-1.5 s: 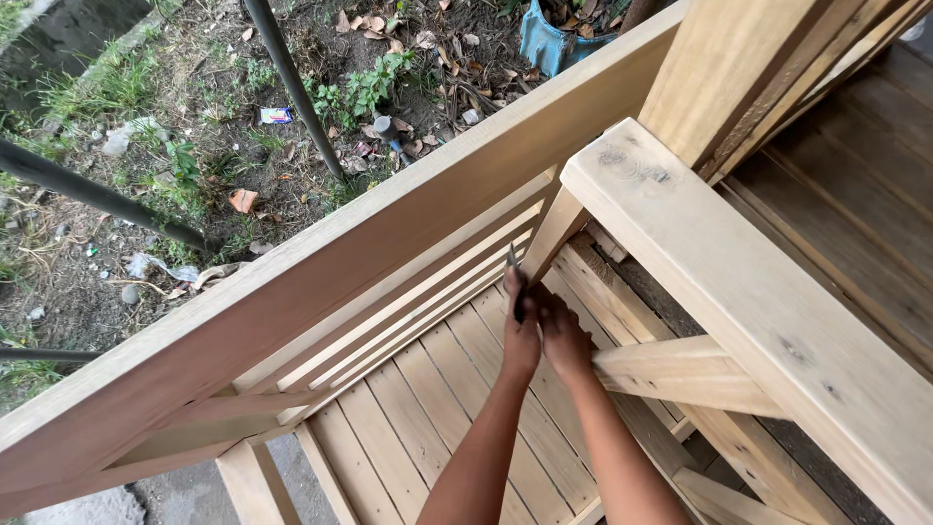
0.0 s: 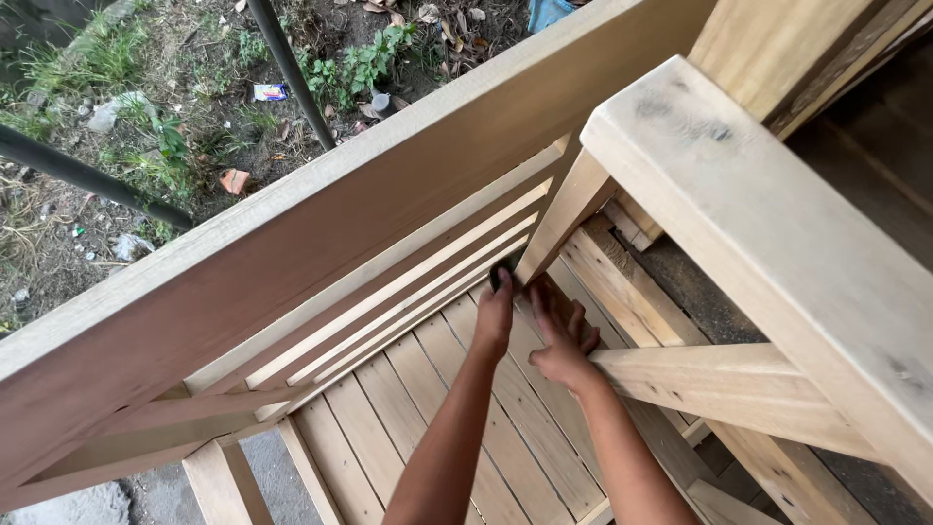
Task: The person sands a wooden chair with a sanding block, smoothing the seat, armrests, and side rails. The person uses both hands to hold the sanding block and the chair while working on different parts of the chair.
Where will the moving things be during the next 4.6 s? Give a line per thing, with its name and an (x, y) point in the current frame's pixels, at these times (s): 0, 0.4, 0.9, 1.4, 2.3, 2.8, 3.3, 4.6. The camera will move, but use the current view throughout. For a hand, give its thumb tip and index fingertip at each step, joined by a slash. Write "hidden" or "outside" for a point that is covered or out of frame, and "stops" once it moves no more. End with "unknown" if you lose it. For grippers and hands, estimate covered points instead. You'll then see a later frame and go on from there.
dark sandpaper sheet: (500, 274) (500, 276) (510, 276) (517, 257) (584, 203) (559, 222) (577, 203) (550, 249)
left hand: (503, 267)/(521, 286) (505, 271)/(509, 298) (519, 272)/(531, 288) (535, 277)/(507, 247) (626, 234)/(586, 178) (590, 251)/(582, 192) (610, 261)/(574, 208) (564, 270)/(523, 233)
right hand: (535, 361)/(537, 292) (531, 331)/(570, 285) (559, 332)/(572, 287) (568, 330)/(586, 299) (746, 388)/(735, 361) (729, 390)/(720, 355) (745, 395)/(763, 351) (580, 373)/(587, 328)

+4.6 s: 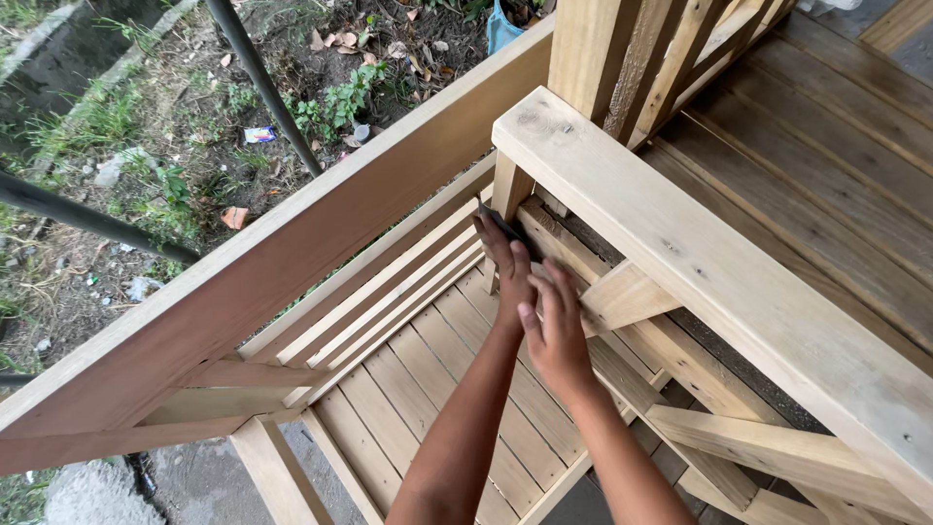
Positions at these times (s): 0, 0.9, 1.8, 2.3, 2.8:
dark sandpaper sheet: (503, 230) (472, 221) (461, 260) (465, 280) (465, 278)
left hand: (515, 244)/(482, 221) (506, 256)/(520, 228) (483, 284)/(502, 264) (484, 297)/(501, 273) (481, 295)/(495, 274)
right hand: (523, 308)/(528, 279) (532, 304)/(553, 277) (503, 358)/(522, 308) (524, 357)/(522, 306) (533, 353)/(522, 305)

